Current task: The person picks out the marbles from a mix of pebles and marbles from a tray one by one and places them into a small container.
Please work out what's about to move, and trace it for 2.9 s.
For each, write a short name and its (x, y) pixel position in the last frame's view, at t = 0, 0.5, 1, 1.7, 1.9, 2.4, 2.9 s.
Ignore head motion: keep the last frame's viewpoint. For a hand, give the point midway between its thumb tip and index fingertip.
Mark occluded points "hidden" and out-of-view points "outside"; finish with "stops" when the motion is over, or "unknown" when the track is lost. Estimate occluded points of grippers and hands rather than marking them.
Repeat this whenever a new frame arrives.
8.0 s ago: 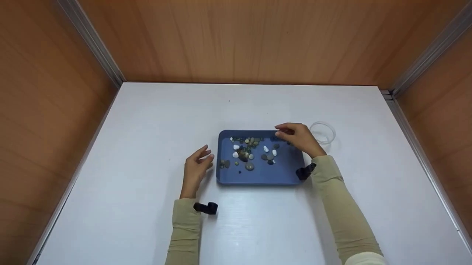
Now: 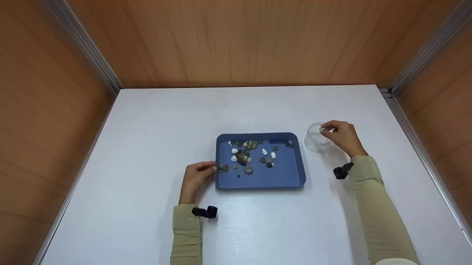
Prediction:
green glass marble: (322, 130) (313, 135) (313, 135) hidden hidden hidden hidden
right hand: (318, 130) (317, 131) (315, 131) (305, 129) (300, 130) (286, 134) (280, 137)

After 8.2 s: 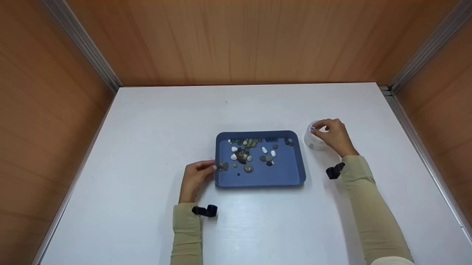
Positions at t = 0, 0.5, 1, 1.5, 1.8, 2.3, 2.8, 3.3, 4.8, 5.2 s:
right hand: (309, 129) (313, 130) (315, 130) (314, 130) (314, 129) (311, 127) (306, 127) (297, 127) (274, 135) (272, 139)

